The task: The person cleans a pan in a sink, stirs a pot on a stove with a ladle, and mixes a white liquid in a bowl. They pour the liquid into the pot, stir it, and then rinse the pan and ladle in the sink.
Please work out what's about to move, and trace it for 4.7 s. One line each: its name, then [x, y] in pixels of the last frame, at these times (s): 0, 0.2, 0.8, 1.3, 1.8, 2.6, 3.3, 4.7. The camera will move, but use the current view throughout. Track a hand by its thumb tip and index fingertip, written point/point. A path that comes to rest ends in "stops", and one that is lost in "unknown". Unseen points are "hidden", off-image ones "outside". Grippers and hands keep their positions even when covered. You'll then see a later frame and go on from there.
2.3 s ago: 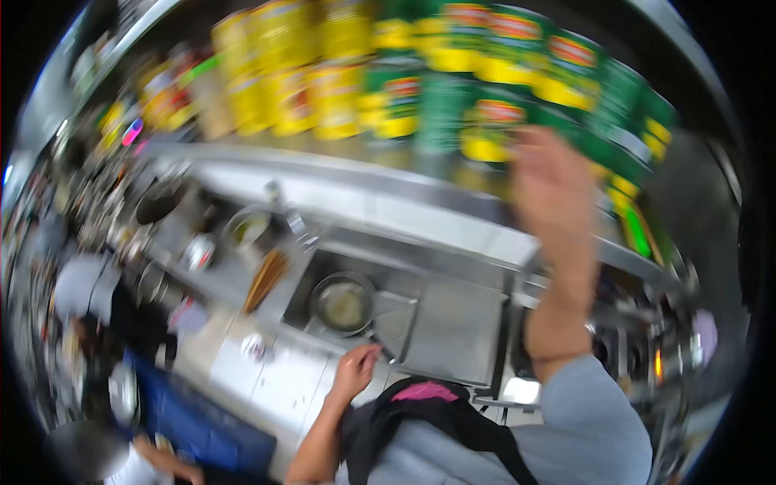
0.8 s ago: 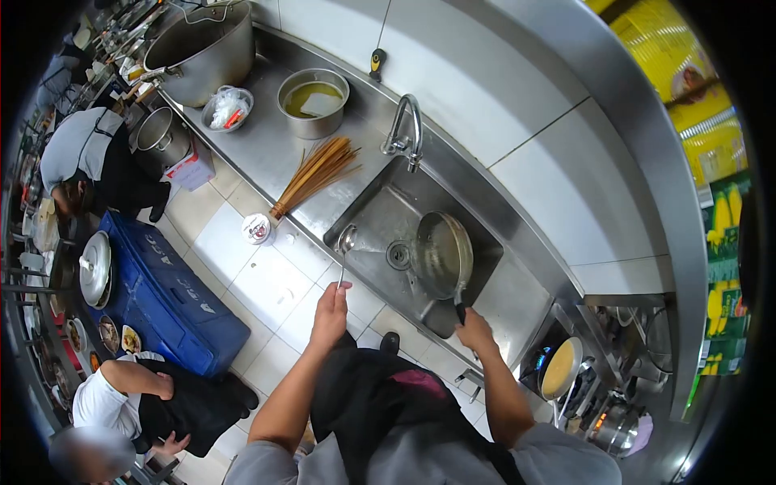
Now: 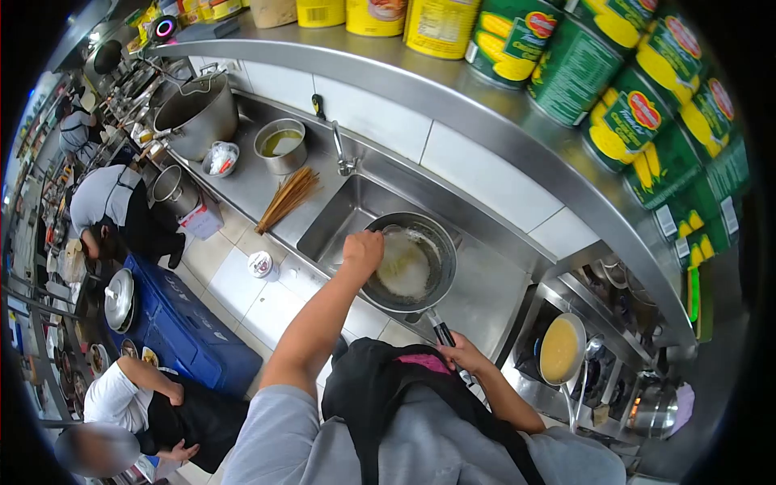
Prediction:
dark frying pan with black handle: [409, 263] [419, 271] [456, 293] [456, 294] [455, 293] [448, 291] [444, 289] [441, 287]
metal spoon: [373, 240] [412, 273] [445, 294] [434, 283] [444, 297] [427, 279] [444, 282] [420, 267]
left hand: [378, 243]/[374, 239] [412, 272]/[408, 270] [441, 291]/[439, 293] [437, 287]/[435, 288] [439, 294]/[438, 297] [430, 281]/[428, 280] [439, 281]/[437, 279] [422, 270]/[419, 270]
right hand: [437, 346]/[440, 343] [450, 353]/[452, 349] [469, 372]/[473, 368] [463, 373]/[467, 368] [459, 370]/[464, 369] [461, 371]/[469, 370] [456, 370]/[463, 368] [456, 369]/[464, 364]

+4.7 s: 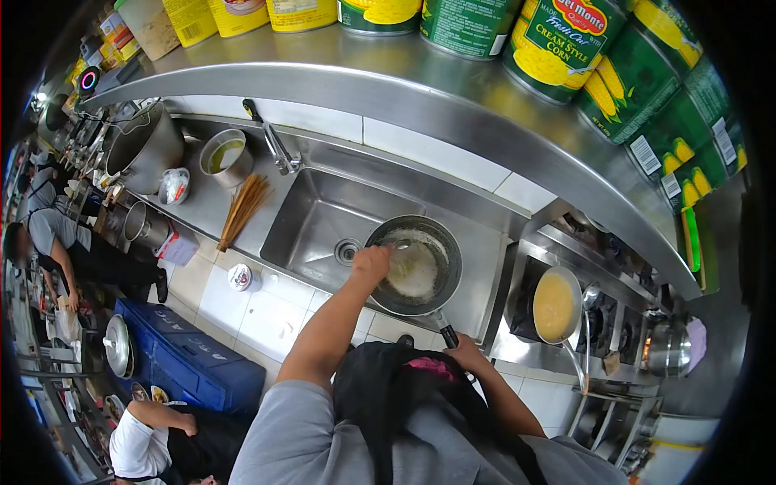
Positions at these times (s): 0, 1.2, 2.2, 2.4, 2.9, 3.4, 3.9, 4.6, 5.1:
dark frying pan with black handle: [413, 266] [410, 265] [391, 259] [380, 246] [352, 225] [335, 210] [334, 206] [330, 210] [326, 215]
metal spoon: [384, 250] [377, 270] [340, 258] [342, 271] [316, 255] [292, 214] [301, 225] [303, 229] [309, 233]
left hand: [387, 253]/[384, 253] [375, 270]/[379, 266] [348, 262]/[352, 254] [350, 280]/[350, 272] [318, 270]/[318, 245] [298, 232]/[301, 207] [294, 233]/[307, 220] [291, 230]/[306, 218] [303, 246]/[307, 225]
right hand: [443, 349]/[451, 342] [448, 345]/[455, 339] [439, 340]/[442, 335] [428, 329]/[429, 322] [400, 299]/[408, 291] [367, 302]/[376, 297] [356, 300]/[364, 291] [351, 304]/[360, 294] [346, 309]/[357, 298]

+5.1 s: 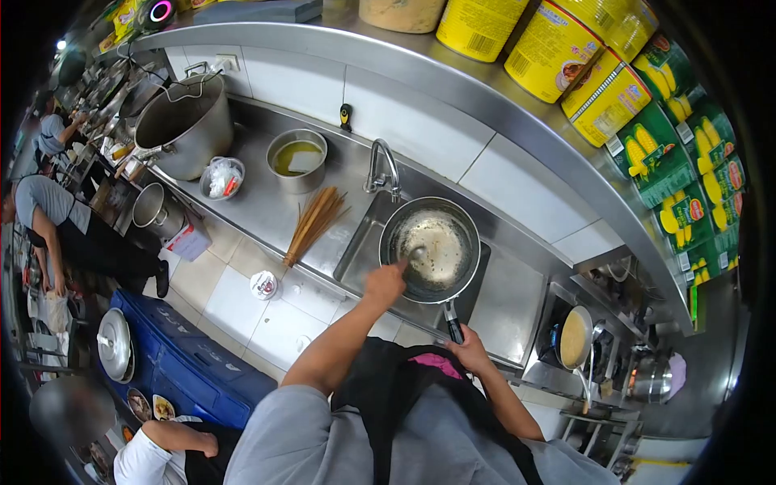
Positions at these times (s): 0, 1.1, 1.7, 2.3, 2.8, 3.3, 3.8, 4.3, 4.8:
dark frying pan with black handle: [429, 250] [442, 270] [468, 276] [505, 268] [491, 275] [488, 277] stops
metal spoon: [403, 263] [395, 257] [410, 274] [387, 273] [392, 186] [384, 242] [388, 284] [389, 269] [390, 270]
left hand: [396, 275]/[400, 254] [418, 279]/[415, 260] [441, 292]/[444, 275] [399, 275]/[396, 273] [390, 183]/[390, 177] [387, 246]/[387, 236] [390, 262]/[392, 259] [388, 238]/[394, 243] [385, 227]/[397, 236]
right hand: [445, 340]/[452, 330] [486, 339]/[491, 330] [506, 342]/[508, 332] [527, 344]/[533, 338] [512, 348]/[517, 343] [506, 346]/[513, 344] stops

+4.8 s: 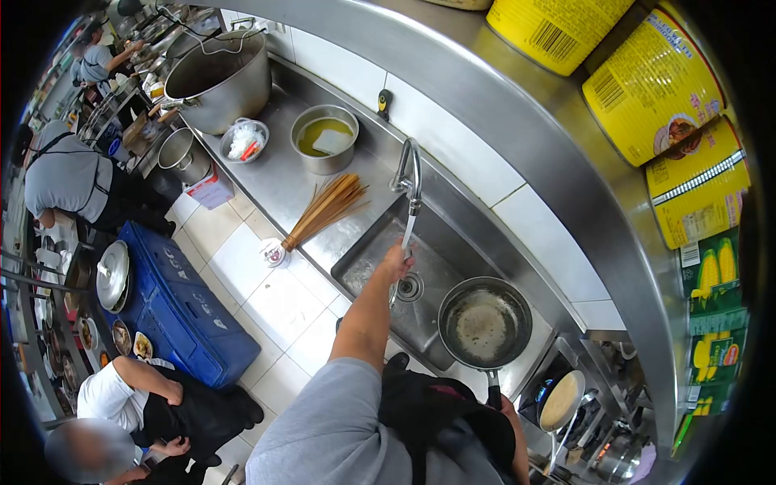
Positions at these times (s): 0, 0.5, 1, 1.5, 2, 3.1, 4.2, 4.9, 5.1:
dark frying pan with black handle: [485, 324] [478, 322] [479, 323] [473, 303] [436, 296] [439, 272] [374, 231] [427, 263] [447, 284]
metal spoon: [399, 274] [393, 278] [395, 265] [413, 268] [457, 273] [651, 254] stops
bamboo wok brush: [324, 210] [324, 210] [324, 210] [324, 210] [324, 210] [330, 203] [367, 243] [438, 280] [441, 273]
left hand: [400, 233]/[411, 245] [405, 247]/[407, 251] [403, 252]/[402, 247] [369, 216]/[362, 216] [445, 310]/[492, 301] [312, 214]/[311, 187] [359, 246]/[371, 239] [442, 282]/[456, 261] [457, 273]/[456, 263]
right hand: [482, 404]/[488, 401] [478, 403]/[482, 399] [477, 403]/[482, 400] [472, 391]/[478, 385] [433, 350]/[444, 359] [456, 361]/[465, 348] [395, 309]/[398, 320] [418, 354]/[427, 352] [429, 365]/[439, 364]

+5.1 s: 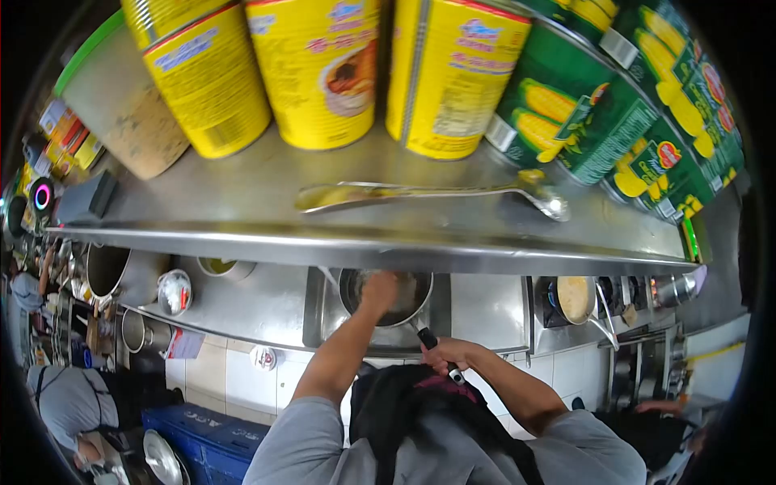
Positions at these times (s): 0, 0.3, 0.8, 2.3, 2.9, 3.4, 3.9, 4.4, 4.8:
dark frying pan with black handle: [386, 291] [412, 295] [432, 287] [465, 291] [472, 290] [482, 292] [482, 287] [495, 279] [493, 281]
bamboo wok brush: [386, 281] [402, 282] [425, 305] [464, 303] [446, 307] [465, 318] [476, 311] [495, 275] [449, 256]
left hand: [393, 274]/[388, 266] [402, 277]/[401, 271] [427, 306]/[424, 288] [452, 311]/[457, 300] [435, 315]/[433, 307] [456, 325]/[460, 311] [464, 316]/[469, 300] [489, 281]/[490, 266] [452, 255]/[458, 236]
right hand: [421, 360]/[429, 353] [445, 358]/[454, 352] [469, 343]/[470, 340] [499, 353]/[505, 353] [499, 354]/[504, 352] [511, 339]/[511, 350] [519, 327]/[522, 345] [518, 341]/[517, 345] [501, 346]/[504, 343]

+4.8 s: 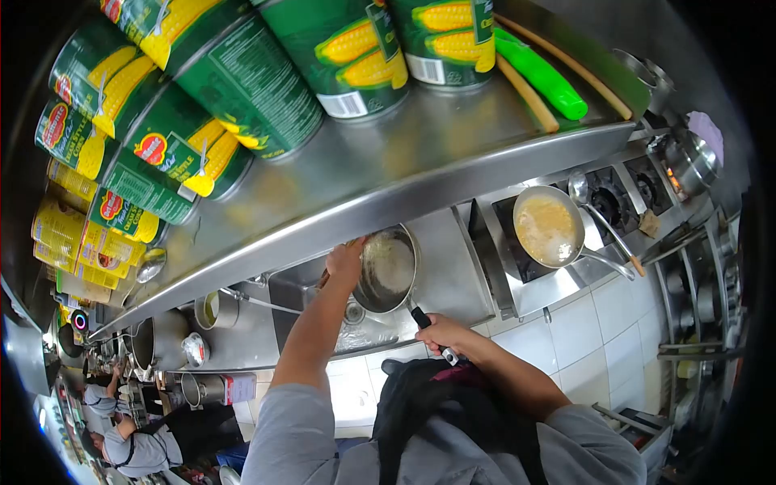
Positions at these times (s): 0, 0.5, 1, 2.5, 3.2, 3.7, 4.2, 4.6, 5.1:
dark frying pan with black handle: [383, 268] [380, 278] [385, 286] [384, 281] [369, 282] [358, 284] [370, 288] [382, 288] [396, 282]
bamboo wok brush: [344, 257] [353, 284] [362, 312] hidden [352, 297] [354, 306] [326, 282] hidden hidden
left hand: [355, 252]/[357, 232] [354, 266]/[348, 247] [359, 263]/[354, 254] [356, 249]/[352, 230] [356, 303]/[354, 292] [353, 316]/[357, 303] [328, 283]/[330, 264] [371, 262]/[367, 251] [375, 258]/[376, 245]
right hand: [416, 332]/[422, 328] [412, 334]/[419, 329] [414, 334]/[419, 328] [418, 335]/[423, 331] [425, 333]/[428, 324] [421, 340]/[422, 331] [413, 348]/[418, 344] [423, 320]/[433, 343] [441, 305]/[458, 327]

